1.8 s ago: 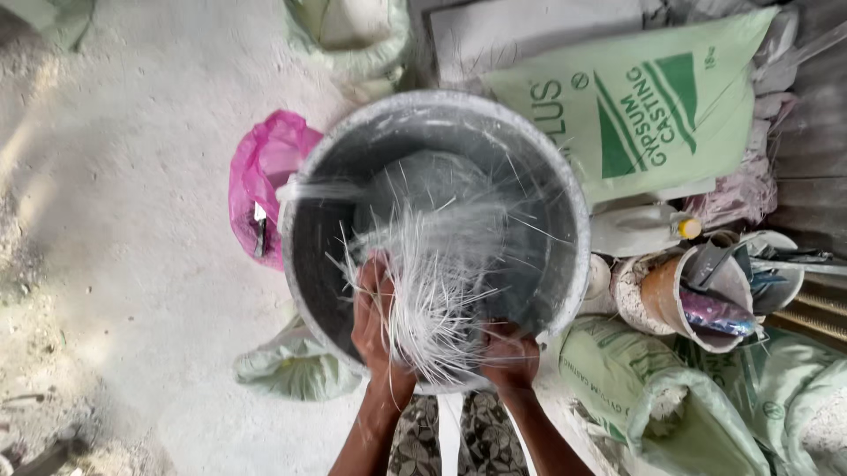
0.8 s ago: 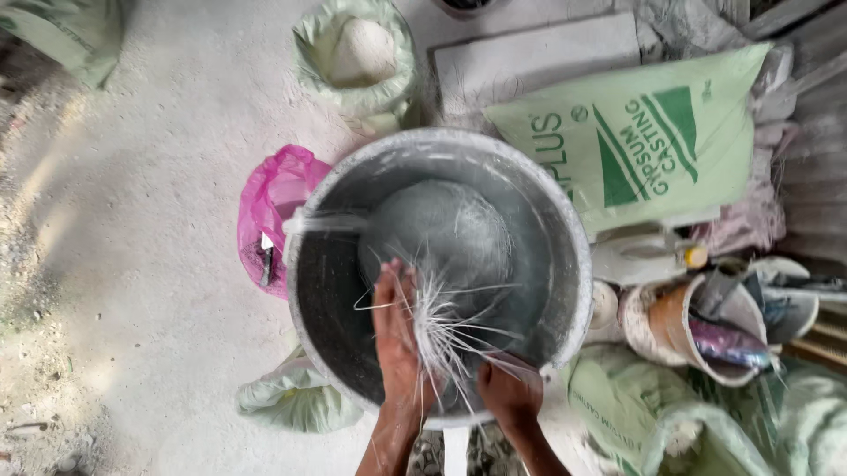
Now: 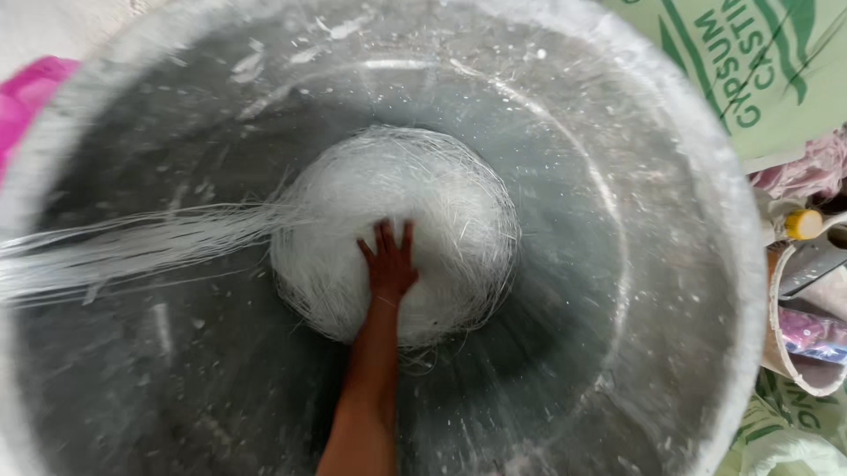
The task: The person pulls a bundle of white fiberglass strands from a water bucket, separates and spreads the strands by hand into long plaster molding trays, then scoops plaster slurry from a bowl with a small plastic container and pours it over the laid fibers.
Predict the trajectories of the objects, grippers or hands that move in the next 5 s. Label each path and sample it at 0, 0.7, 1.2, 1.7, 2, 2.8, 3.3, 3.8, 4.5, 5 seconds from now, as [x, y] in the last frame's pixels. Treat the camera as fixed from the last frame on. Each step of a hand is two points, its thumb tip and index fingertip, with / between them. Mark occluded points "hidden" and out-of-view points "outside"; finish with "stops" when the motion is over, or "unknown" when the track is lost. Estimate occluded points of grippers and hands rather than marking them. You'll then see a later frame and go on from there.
bundle of white fiberglass strands: [394, 231] [471, 274] outside outside hidden hidden hidden hidden outside outside
left hand: [422, 266]/[410, 207] [403, 292]/[426, 258] unknown
right hand: [511, 455]/[499, 442] [501, 459]/[488, 443] outside unknown

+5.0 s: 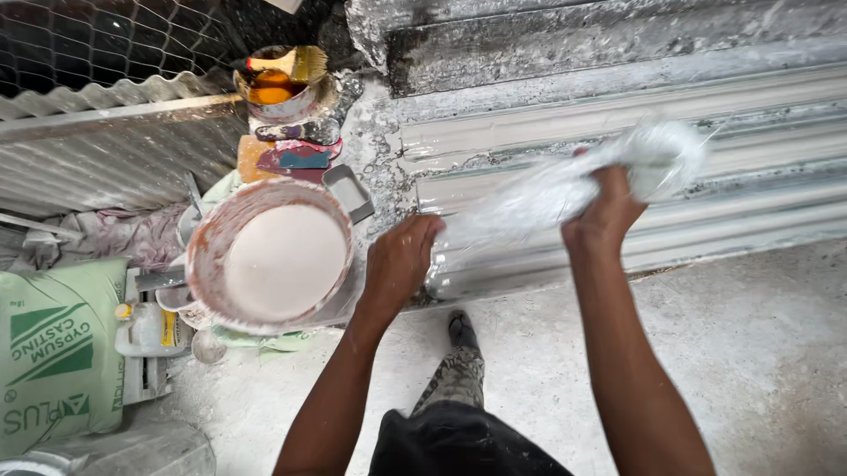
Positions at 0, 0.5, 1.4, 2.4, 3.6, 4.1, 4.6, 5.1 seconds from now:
bundle of white fiberglass strands: [602, 178] [727, 134] [713, 139] [667, 148] [817, 111] outside outside outside
left hand: [436, 227]/[437, 225] [400, 204]/[398, 198] [397, 228]/[393, 226] [516, 193]/[504, 183] [569, 184]/[546, 179] [584, 198]/[568, 203] [655, 194]/[657, 193] [763, 177]/[764, 173]
right hand: [608, 153]/[620, 145] [790, 87]/[790, 79] [747, 124]/[744, 112] [665, 136]/[695, 118] [832, 103]/[817, 98] outside outside outside

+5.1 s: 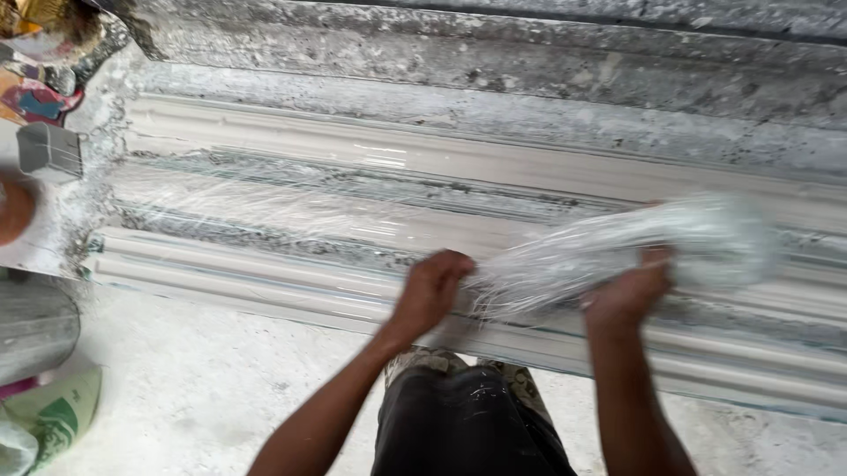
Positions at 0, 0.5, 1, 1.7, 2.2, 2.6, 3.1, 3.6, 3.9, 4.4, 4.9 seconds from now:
bundle of white fiberglass strands: [642, 241] [637, 248] [804, 261] [753, 268] outside outside outside outside outside outside outside
left hand: [461, 267]/[470, 263] [529, 267]/[524, 241] [463, 246]/[447, 228] [572, 276]/[563, 246] [533, 254]/[506, 237] [653, 282]/[658, 276] [762, 316]/[751, 314] [798, 313]/[764, 284] [756, 297]/[738, 297] outside outside
right hand: [670, 253]/[651, 225] [677, 239]/[687, 228] [816, 264]/[808, 252] [763, 261]/[757, 258] outside outside outside outside outside outside outside

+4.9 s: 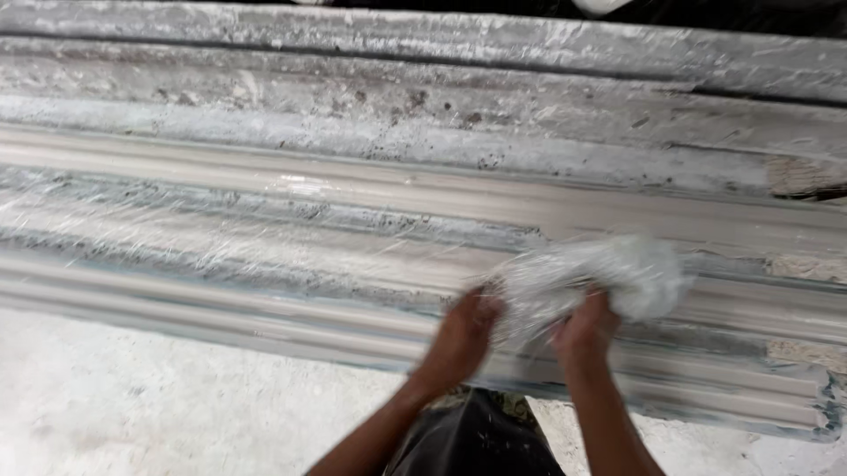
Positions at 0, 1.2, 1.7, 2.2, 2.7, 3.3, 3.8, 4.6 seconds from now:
bundle of white fiberglass strands: [596, 275] [721, 290] outside outside outside outside outside outside
left hand: [490, 302]/[486, 293] [637, 328]/[621, 300] [578, 283]/[564, 268] [535, 290]/[529, 291] [632, 308]/[625, 308] [671, 315]/[670, 315] [828, 363]/[812, 358] [815, 328]/[812, 327]
right hand: [627, 276]/[618, 278] [763, 293]/[725, 279] outside/[842, 262] outside outside outside outside outside

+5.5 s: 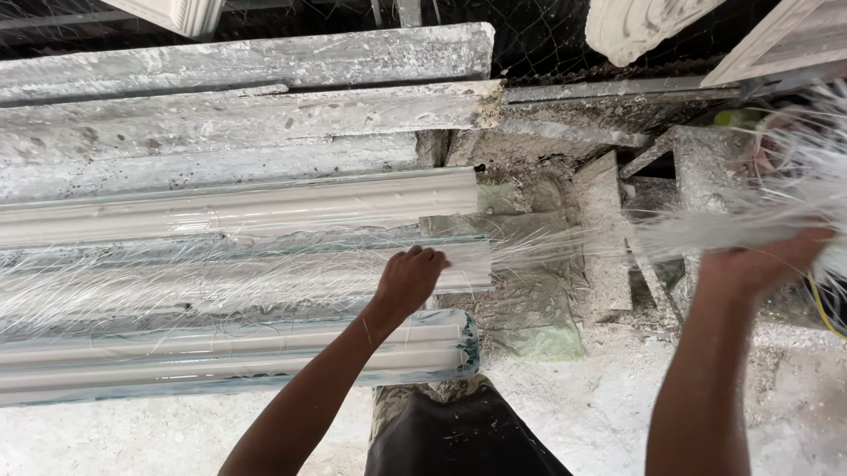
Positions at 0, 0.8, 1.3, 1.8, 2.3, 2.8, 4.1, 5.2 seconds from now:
bundle of white fiberglass strands: [781, 212] [595, 183] [259, 232] outside outside outside outside outside
left hand: [443, 265]/[436, 266] [306, 266]/[307, 264] [114, 276]/[121, 267] outside outside outside outside outside
right hand: [843, 226]/[807, 197] [648, 146]/[630, 132] [229, 166]/[238, 152] outside outside outside outside outside

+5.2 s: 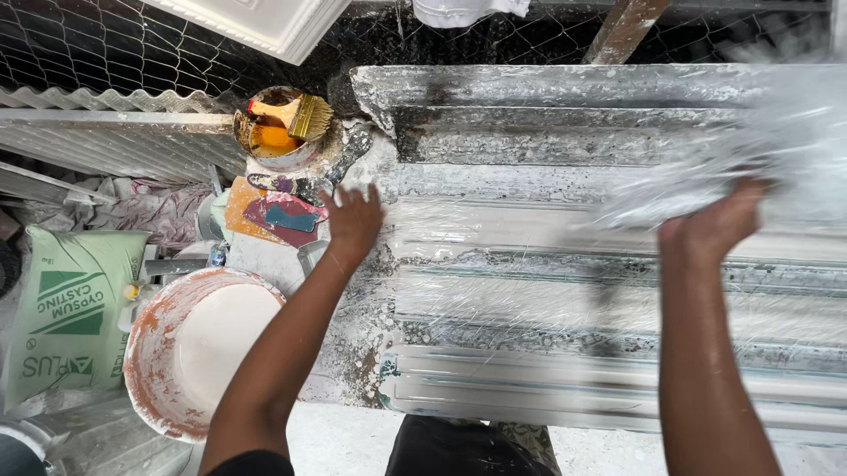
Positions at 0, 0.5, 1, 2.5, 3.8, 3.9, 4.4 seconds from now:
bundle of white fiberglass strands: [754, 159] [729, 155] [786, 173] [831, 175] outside outside outside
left hand: [384, 207]/[373, 178] [483, 220]/[483, 223] [477, 216]/[471, 207] [679, 246]/[680, 235] [845, 263]/[840, 249] [825, 253]/[831, 250] [841, 228]/[810, 208]
right hand: [757, 176]/[738, 162] [731, 135]/[737, 144] [821, 160]/[807, 151] [808, 176]/[787, 187] outside outside outside

